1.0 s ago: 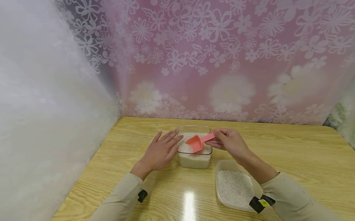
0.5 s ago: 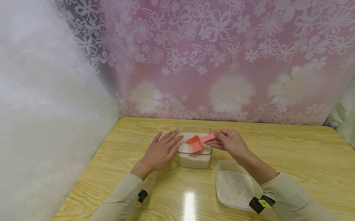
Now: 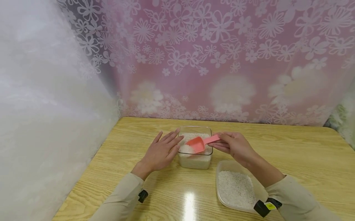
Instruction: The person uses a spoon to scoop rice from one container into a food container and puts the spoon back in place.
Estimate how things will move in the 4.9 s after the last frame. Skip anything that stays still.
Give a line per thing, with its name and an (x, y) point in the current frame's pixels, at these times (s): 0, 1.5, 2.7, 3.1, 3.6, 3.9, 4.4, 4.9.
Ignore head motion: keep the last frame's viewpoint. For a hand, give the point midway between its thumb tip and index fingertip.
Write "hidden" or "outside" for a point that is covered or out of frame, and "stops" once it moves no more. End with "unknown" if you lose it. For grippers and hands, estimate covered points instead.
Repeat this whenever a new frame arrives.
pink plastic scoop: (200, 143) (216, 138) (262, 157) (278, 172) (282, 185) (283, 188) (284, 188) (286, 188)
right hand: (220, 134) (238, 133) (291, 153) (308, 167) (312, 176) (314, 178) (315, 178) (317, 177)

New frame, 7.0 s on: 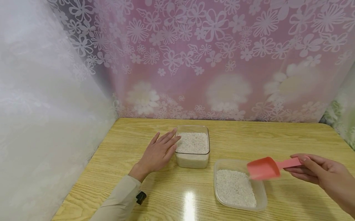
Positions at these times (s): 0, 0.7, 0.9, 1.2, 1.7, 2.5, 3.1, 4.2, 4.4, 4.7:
pink plastic scoop: (271, 167) (265, 165) (264, 159) (254, 146) (229, 132) (203, 136) (195, 142) (197, 142) (201, 141) (204, 140)
right hand: (297, 157) (290, 156) (290, 151) (282, 139) (254, 125) (223, 126) (213, 132) (219, 135) (221, 135) (224, 134)

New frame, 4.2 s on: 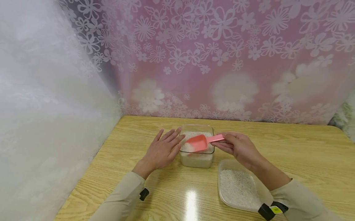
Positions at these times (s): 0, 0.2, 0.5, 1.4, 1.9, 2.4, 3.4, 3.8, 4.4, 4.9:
pink plastic scoop: (202, 142) (206, 141) (209, 139) (229, 145) (250, 159) (265, 170) (271, 179) (268, 181) (258, 182) (249, 180)
right hand: (224, 135) (226, 135) (230, 134) (253, 140) (275, 153) (293, 164) (301, 170) (298, 172) (285, 172) (275, 170)

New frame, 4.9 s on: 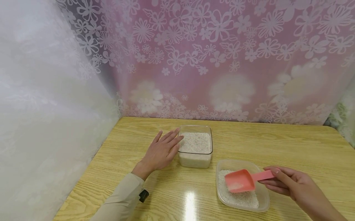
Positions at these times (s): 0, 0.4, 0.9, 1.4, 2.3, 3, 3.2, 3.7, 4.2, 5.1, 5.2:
pink plastic scoop: (247, 179) (244, 177) (248, 162) (238, 137) (211, 132) (200, 139) (197, 140) (196, 141) (198, 141) (212, 137) (214, 138)
right hand: (271, 169) (267, 168) (275, 155) (266, 133) (231, 124) (218, 129) (215, 130) (214, 131) (217, 133) (233, 132) (237, 133)

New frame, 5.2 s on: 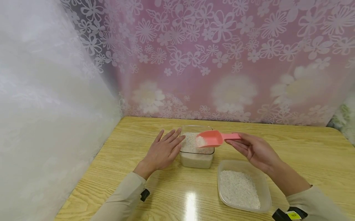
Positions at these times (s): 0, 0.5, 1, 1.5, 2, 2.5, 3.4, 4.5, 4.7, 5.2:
pink plastic scoop: (216, 138) (233, 146) (249, 159) (251, 166) (249, 167) (249, 167) (246, 178) (255, 172) (259, 154) (242, 134)
right hand: (239, 133) (257, 142) (274, 155) (277, 161) (275, 161) (275, 161) (270, 166) (280, 160) (288, 147) (271, 128)

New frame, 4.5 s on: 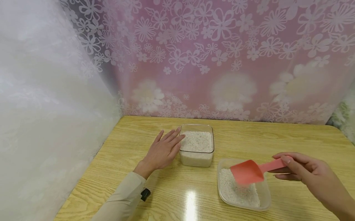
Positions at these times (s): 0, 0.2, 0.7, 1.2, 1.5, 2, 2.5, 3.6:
pink plastic scoop: (255, 170) (259, 153) (242, 132) (218, 130) (209, 133) (204, 137) (204, 138) hidden
right hand: (279, 158) (288, 145) (270, 127) (242, 123) (232, 125) (224, 129) (224, 128) unknown

